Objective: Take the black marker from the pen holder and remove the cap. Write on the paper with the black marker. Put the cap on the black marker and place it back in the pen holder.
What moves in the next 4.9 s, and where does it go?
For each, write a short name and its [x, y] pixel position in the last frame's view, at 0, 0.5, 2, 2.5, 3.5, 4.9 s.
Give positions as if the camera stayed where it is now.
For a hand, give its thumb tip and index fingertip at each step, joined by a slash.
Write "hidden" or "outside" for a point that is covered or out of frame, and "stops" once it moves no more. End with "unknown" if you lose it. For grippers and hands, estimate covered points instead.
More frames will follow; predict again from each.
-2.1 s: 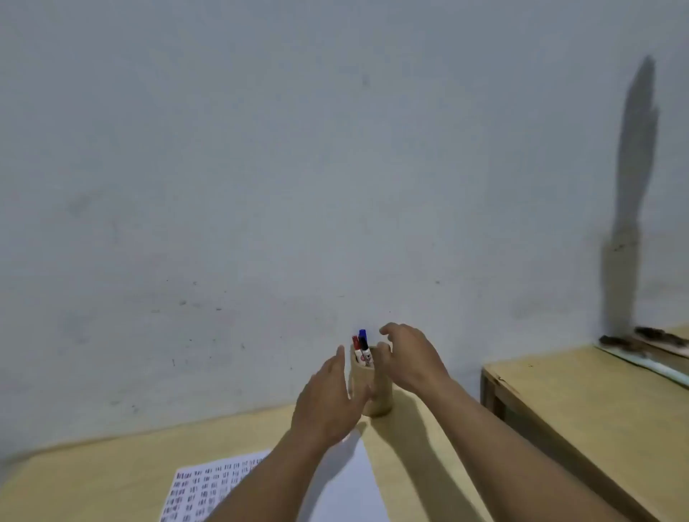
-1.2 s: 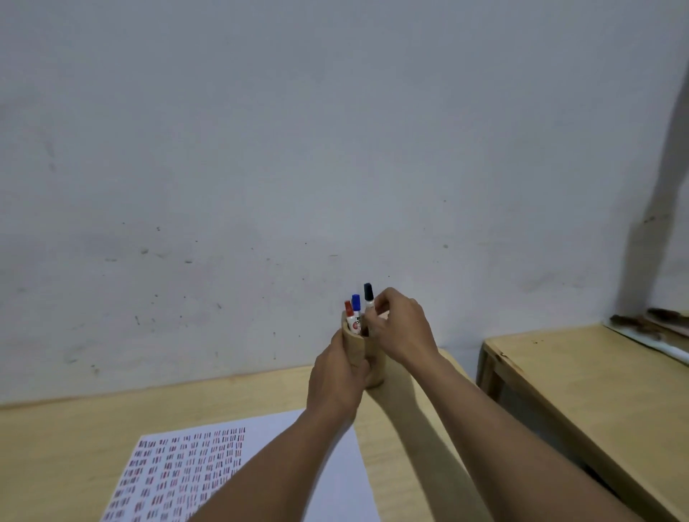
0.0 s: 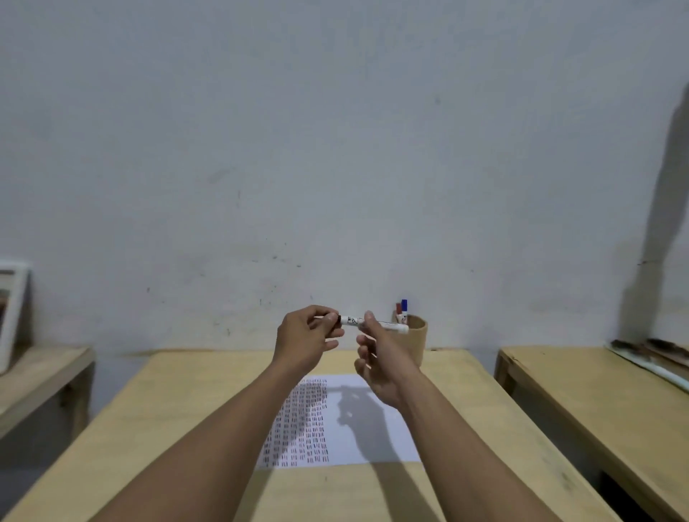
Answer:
black marker: [371, 324] [354, 340] [357, 369] [354, 386] [353, 369] [357, 352]
black marker cap: [335, 320] [315, 337] [246, 387] [246, 387] [246, 385] [314, 354]
left hand: [332, 316]/[338, 319] [312, 327]/[317, 338] [239, 391]/[235, 376] [234, 419]/[237, 396] [238, 395]/[248, 358] [310, 349]/[318, 352]
right hand: [362, 314]/[357, 329] [335, 333]/[329, 341] [335, 375]/[334, 383] [333, 397]/[339, 412] [330, 370]/[330, 379] [342, 349]/[336, 356]

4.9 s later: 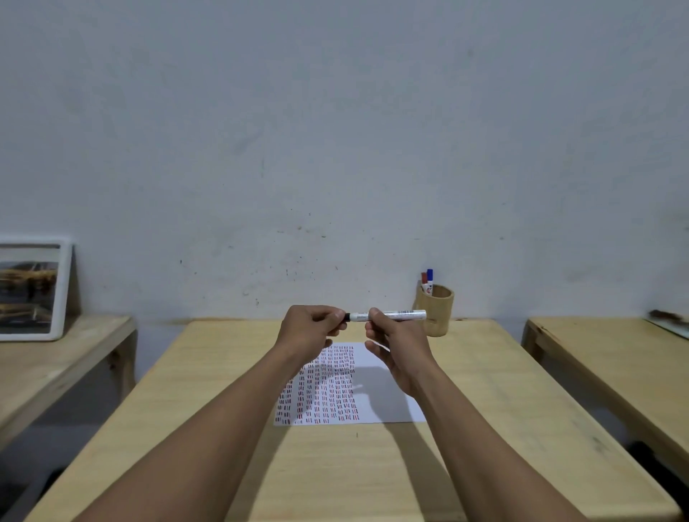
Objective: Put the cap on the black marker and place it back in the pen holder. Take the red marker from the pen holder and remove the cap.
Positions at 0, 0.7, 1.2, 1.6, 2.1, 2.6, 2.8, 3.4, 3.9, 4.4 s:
black marker: [385, 315] [412, 303] [453, 262] [439, 285] stops
black marker cap: [343, 317] [394, 290] [457, 237] [439, 270] stops
red marker: [424, 286] [424, 286] [424, 286] [424, 286] [426, 285] [434, 279] [436, 271] [428, 265] [406, 273] [411, 279]
red marker cap: [424, 278] [424, 278] [424, 278] [424, 278] [425, 277] [433, 270] [436, 258] [421, 252] [389, 270] [375, 275]
left hand: [339, 312]/[347, 316] [382, 278]/[390, 278] [435, 307]/[409, 286] [435, 324]/[431, 306] [417, 325]/[428, 309] [420, 327]/[427, 311] [421, 326]/[429, 307] [415, 297]/[406, 284] [387, 275]/[390, 267] [374, 280]/[379, 274]
right hand: [370, 313]/[365, 319] [417, 306]/[413, 307] [455, 254]/[453, 254] [440, 284]/[438, 290] [427, 281]/[436, 287] [434, 278]/[439, 287] [434, 267]/[441, 274] [431, 261]/[423, 256] [408, 274]/[396, 264] [391, 269]/[385, 276]

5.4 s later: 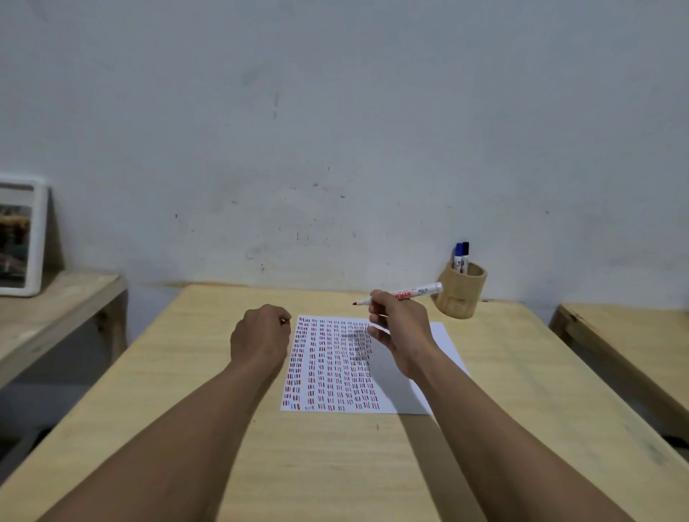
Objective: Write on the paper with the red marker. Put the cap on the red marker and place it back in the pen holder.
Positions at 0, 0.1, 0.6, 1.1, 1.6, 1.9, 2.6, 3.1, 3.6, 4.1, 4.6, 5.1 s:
red marker: [402, 295] [401, 297] [408, 324] [405, 330] [404, 330] [410, 327] [399, 316] [417, 302] [425, 299] [417, 290] [480, 246] [468, 259]
red marker cap: [285, 321] [282, 321] [285, 327] [285, 327] [285, 327] [285, 327] [323, 318] [367, 307] [383, 296] [406, 273] [495, 217] [471, 244]
left hand: [281, 322]/[287, 315] [278, 322]/[284, 314] [280, 351]/[276, 327] [282, 354]/[280, 329] [281, 354]/[280, 331] [273, 347]/[269, 331] [324, 316]/[324, 313] [360, 307]/[364, 305] [379, 294]/[386, 296] [407, 262]/[417, 264] [449, 270]/[439, 262] [470, 282]/[458, 274]
right hand: [374, 294]/[367, 301] [374, 298]/[367, 305] [381, 334]/[384, 344] [381, 343]/[385, 359] [381, 344]/[389, 360] [383, 335]/[386, 348] [377, 316]/[375, 324] [393, 300]/[388, 307] [405, 292]/[414, 297] [418, 294]/[419, 294] [493, 237]/[493, 231] [473, 255]/[472, 261]

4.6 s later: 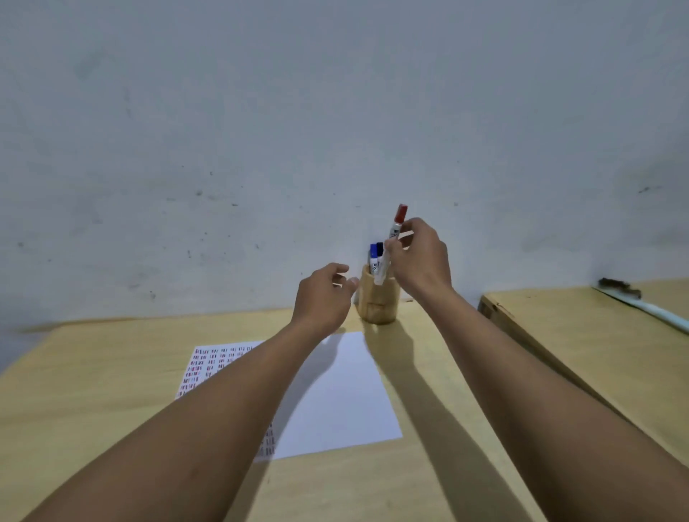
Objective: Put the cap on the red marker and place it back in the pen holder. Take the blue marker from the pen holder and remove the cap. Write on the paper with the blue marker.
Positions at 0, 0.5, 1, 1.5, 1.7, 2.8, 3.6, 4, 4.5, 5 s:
red marker: [391, 245] [388, 258] [377, 266] stops
red marker cap: [401, 213] [389, 242] [373, 257] stops
blue marker: [375, 266] [375, 266] [375, 266] [378, 263] [377, 266] [375, 247] [328, 302] [305, 313] [292, 320] [308, 327]
blue marker cap: [374, 251] [374, 251] [374, 251] [378, 254] [376, 256] [367, 213] [280, 292] [236, 310] [171, 357] [179, 365]
left hand: [355, 276]/[347, 268] [385, 285]/[374, 277] [373, 301]/[372, 281] [364, 305]/[370, 280] [364, 305]/[370, 280] [330, 274]/[330, 249] [270, 289]/[279, 291] [230, 305]/[236, 308] [169, 362]/[175, 350] [158, 382]/[173, 368]
right hand: [395, 236]/[396, 229] [387, 255]/[387, 262] [385, 256]/[385, 239] [376, 255]/[378, 245] [373, 262]/[377, 251] [364, 224]/[367, 223] [295, 284]/[286, 304] [270, 307]/[269, 317] [259, 323]/[253, 334] [280, 342]/[280, 353]

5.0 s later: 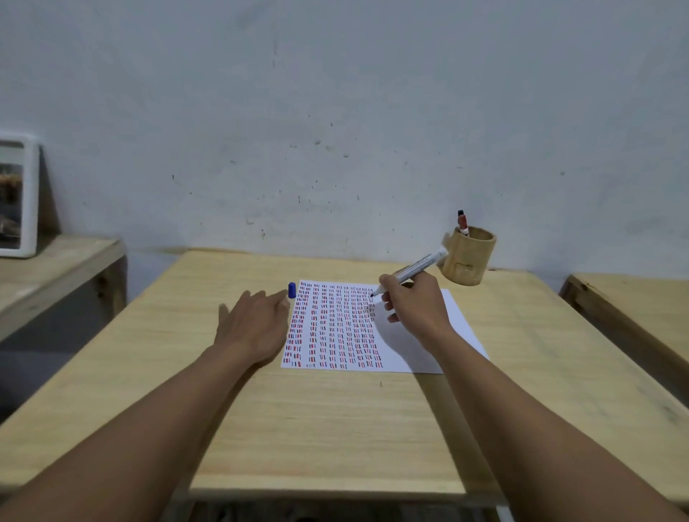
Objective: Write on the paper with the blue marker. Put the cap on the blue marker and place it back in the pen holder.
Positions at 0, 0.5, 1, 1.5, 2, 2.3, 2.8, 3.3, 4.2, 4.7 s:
blue marker: [410, 271] [413, 290] [411, 290] [419, 285] [403, 279] [396, 275] [416, 264] [428, 262] [470, 252] [503, 211]
blue marker cap: [292, 291] [292, 291] [292, 291] [292, 291] [287, 282] [318, 272] [357, 267] [378, 251] [471, 217] [516, 186]
left hand: [280, 299]/[286, 293] [279, 310]/[282, 291] [280, 312]/[283, 292] [273, 304]/[273, 290] [286, 286]/[291, 287] [312, 267]/[316, 266] [350, 262]/[355, 259] [372, 246]/[373, 243] [457, 207]/[460, 196] [487, 265]/[461, 243]
right hand: [386, 280]/[383, 291] [389, 300]/[392, 317] [387, 302]/[392, 321] [392, 292]/[395, 307] [380, 281]/[373, 290] [376, 272]/[371, 280] [394, 258]/[387, 267] [403, 251]/[393, 259] [472, 233]/[478, 247] [510, 196]/[507, 200]

